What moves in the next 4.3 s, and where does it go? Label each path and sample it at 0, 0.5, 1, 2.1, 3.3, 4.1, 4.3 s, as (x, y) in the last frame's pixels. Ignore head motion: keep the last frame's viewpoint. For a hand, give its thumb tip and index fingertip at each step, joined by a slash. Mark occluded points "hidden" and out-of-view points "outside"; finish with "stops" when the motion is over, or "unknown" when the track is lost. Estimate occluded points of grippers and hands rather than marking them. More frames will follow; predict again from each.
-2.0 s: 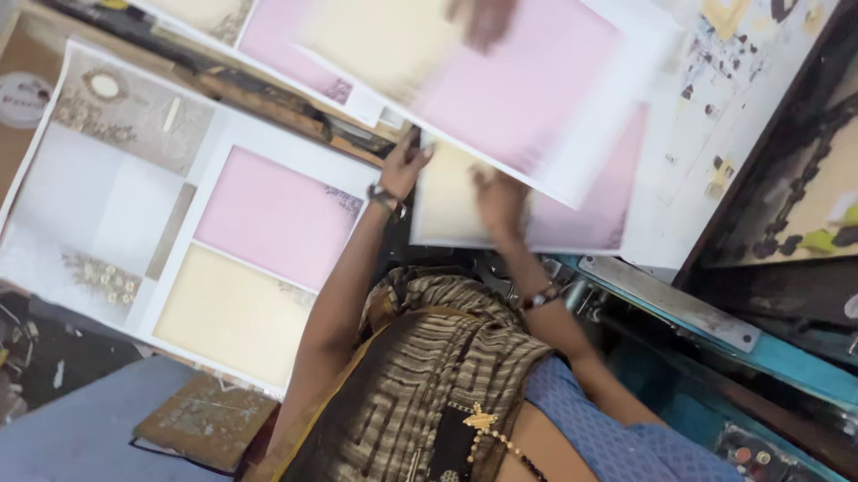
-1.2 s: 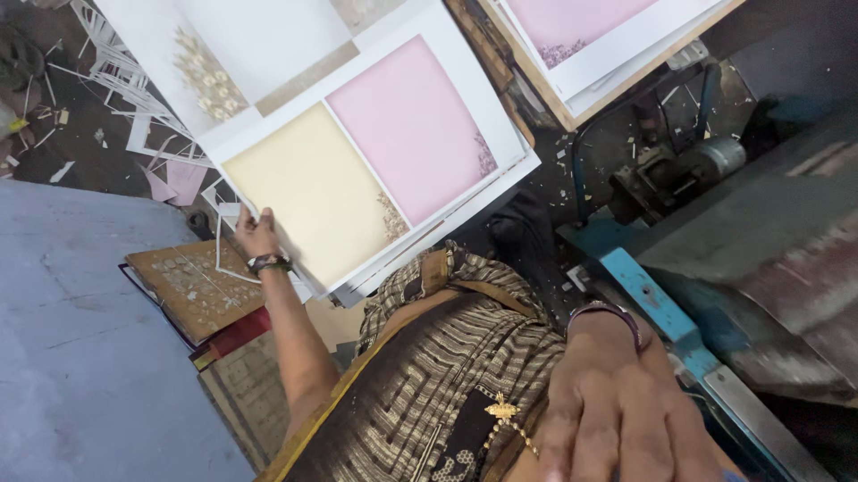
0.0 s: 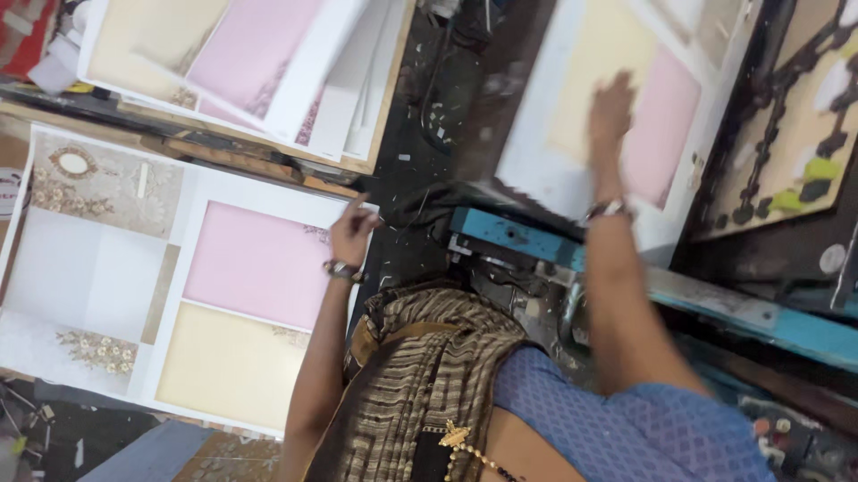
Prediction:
printed sheet with pink and yellow panels: (650, 67) (342, 147) (134, 309) (176, 276) hidden hidden hidden
printed sheet with pink and yellow panels: (235, 40) (235, 40) (235, 40) (235, 40) (151, 305) (177, 278) (177, 278)
left hand: (373, 215)/(365, 194) (251, 222)/(223, 201) (196, 378)/(169, 380) (272, 248)/(256, 231) (203, 383)/(181, 384) (205, 319)/(166, 322) (282, 241)/(266, 223)
right hand: (594, 77)/(628, 61) (397, 229)/(396, 199) (354, 236)/(347, 208) (733, 1)/outside (338, 257)/(325, 237) unknown

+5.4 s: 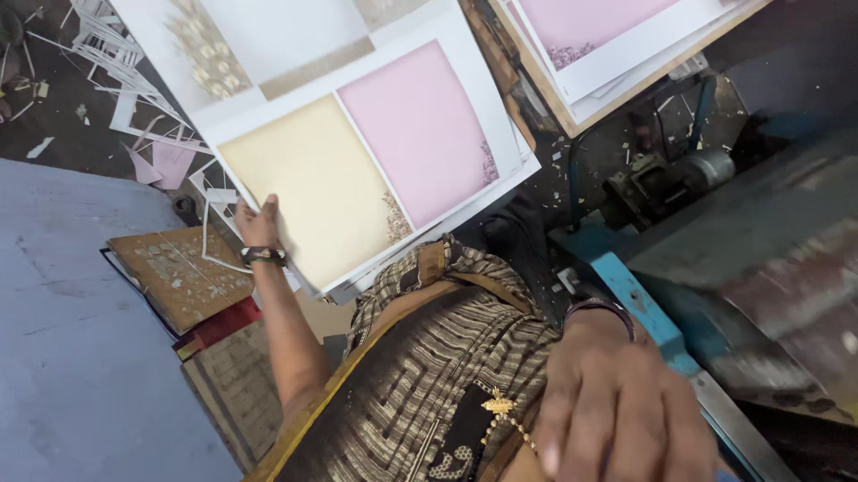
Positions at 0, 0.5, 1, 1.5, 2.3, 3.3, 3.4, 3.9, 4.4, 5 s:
printed sheet with pink and yellow panels: hidden hidden hidden (631, 190) (339, 94) (345, 85) (345, 85) (345, 85) hidden hidden
printed sheet with pink and yellow panels: hidden hidden outside outside hidden (857, 258) outside (639, 129) (344, 74) (350, 86)
left hand: (276, 188)/(260, 177) (284, 187)/(238, 185) (335, 133)/(323, 108) (582, 138)/(582, 107) (272, 183)/(254, 167) (500, 144)/(503, 121) (523, 150)/(527, 129) (533, 105)/(527, 69) (282, 180)/(261, 164) (280, 175)/(222, 167)
right hand: outside (696, 245)/(708, 249) outside (573, 209)/(605, 190) (552, 177)/(577, 136) unknown

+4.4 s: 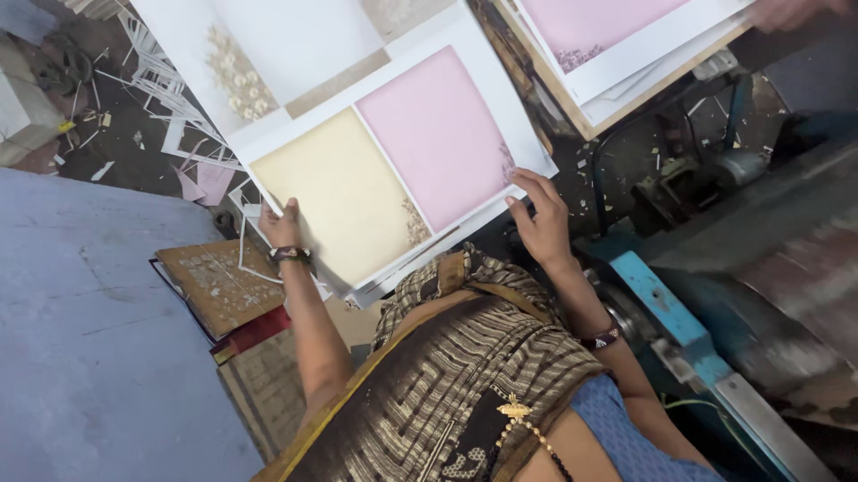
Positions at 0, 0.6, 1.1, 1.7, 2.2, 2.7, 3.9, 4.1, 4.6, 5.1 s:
printed sheet with pink and yellow panels: (853, 138) (853, 138) (853, 138) (657, 137) (343, 107) (367, 120) (397, 141) (389, 110) (369, 94) (369, 94)
left hand: (295, 191)/(278, 177) (296, 187)/(245, 181) (560, 186)/(572, 166) (506, 128)/(505, 101) (296, 204)/(281, 191) (327, 198)/(305, 187) (347, 208)/(307, 199) (343, 213)/(313, 197) (316, 220)/(271, 199) (482, 171)/(486, 146)
right hand: (514, 198)/(517, 178) (647, 212)/(645, 211) outside (539, 214)/(568, 183) (486, 212)/(493, 181) (502, 200)/(514, 175) (496, 224)/(496, 216) (508, 213)/(513, 202) outside outside

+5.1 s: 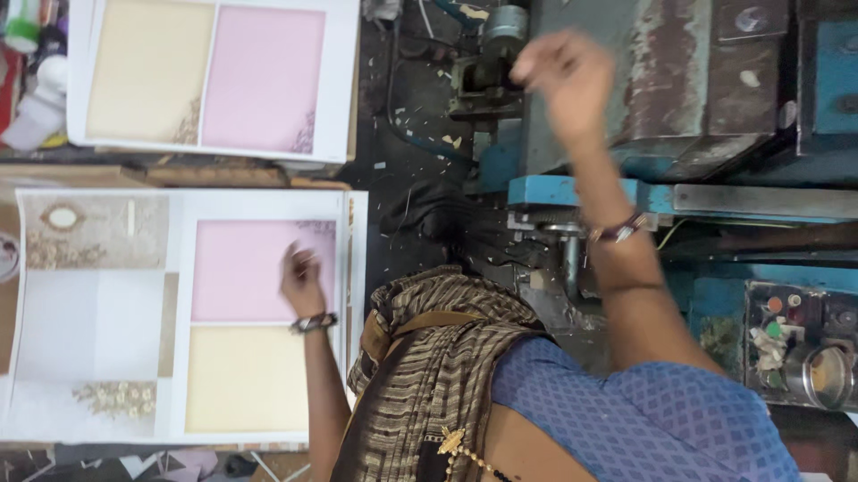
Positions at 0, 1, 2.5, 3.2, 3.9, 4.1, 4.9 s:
printed sheet with pink and yellow panels: hidden (330, 123) (179, 303) (179, 303) hidden hidden hidden
printed sheet with pink and yellow panels: (212, 60) (212, 60) hidden (393, 77) (172, 307) (168, 305) (186, 288)
left hand: (315, 261)/(297, 245) (252, 189)/(214, 182) (344, 186)/(341, 172) (306, 113)/(264, 90) (183, 379)/(143, 400) (186, 376)/(143, 410) (334, 178)/(319, 155)
right hand: (538, 43)/(534, 46) (372, 220)/(357, 182) unknown

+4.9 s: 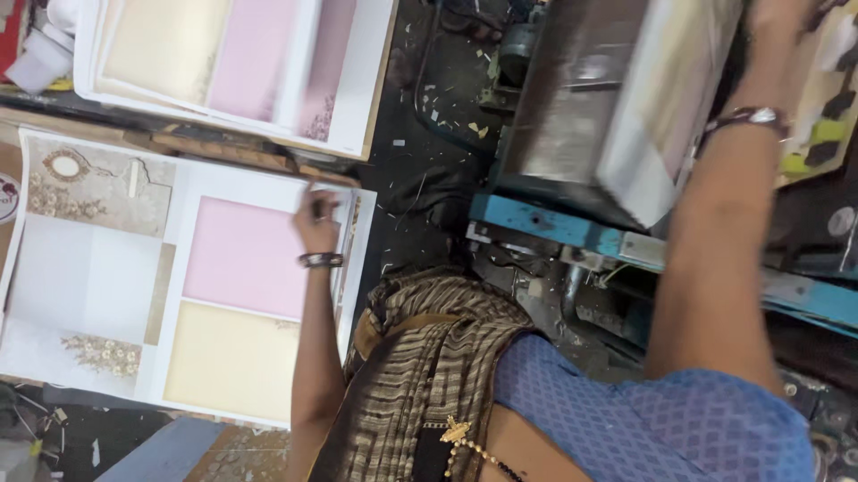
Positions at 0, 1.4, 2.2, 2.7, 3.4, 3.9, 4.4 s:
printed sheet with pink and yellow panels: (670, 94) (178, 290) (137, 321) (137, 321) hidden hidden hidden
printed sheet with pink and yellow panels: (221, 47) (221, 47) (221, 47) (415, 160) (138, 323) (149, 310) (121, 323)
printed sheet with pink and yellow panels: hidden hidden (207, 105) (207, 105) hidden hidden (676, 51)
left hand: (326, 195)/(314, 172) (197, 361)/(168, 375) (254, 272)/(232, 257) (321, 163)/(289, 140) (150, 412)/(122, 416) (157, 390)/(100, 432) (315, 201)/(301, 179)
right hand: outside (364, 233)/(365, 221) unknown

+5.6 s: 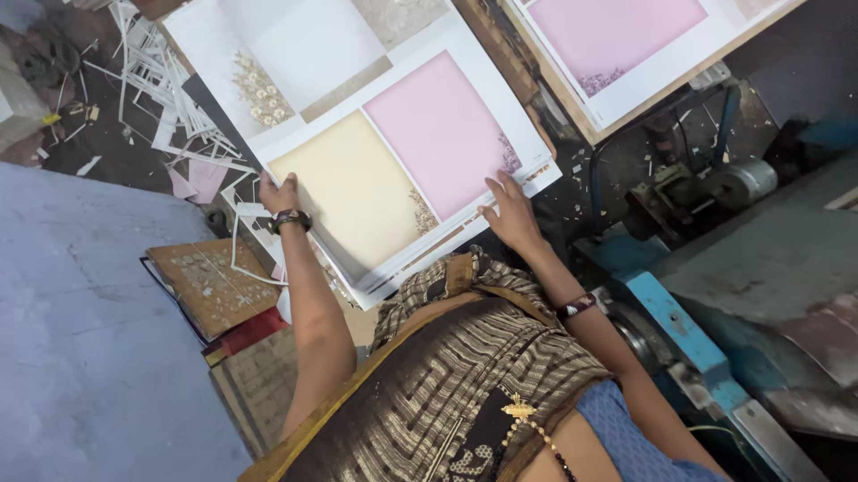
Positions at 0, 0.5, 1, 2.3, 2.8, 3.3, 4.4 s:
printed sheet with pink and yellow panels: (355, 100) (351, 103) (379, 100) hidden hidden hidden hidden
printed sheet with pink and yellow panels: hidden hidden (853, 280) (358, 102) (353, 106) (371, 99) hidden
left hand: (292, 160)/(268, 144) (283, 163)/(236, 148) (584, 153)/(591, 134) (293, 160)/(261, 146) (291, 166)/(245, 159) (531, 132)/(541, 117) (298, 155)/(275, 137)
right hand: (484, 208)/(492, 178) (677, 208)/(676, 206) outside (503, 212)/(517, 177) (779, 203)/(764, 201) unknown

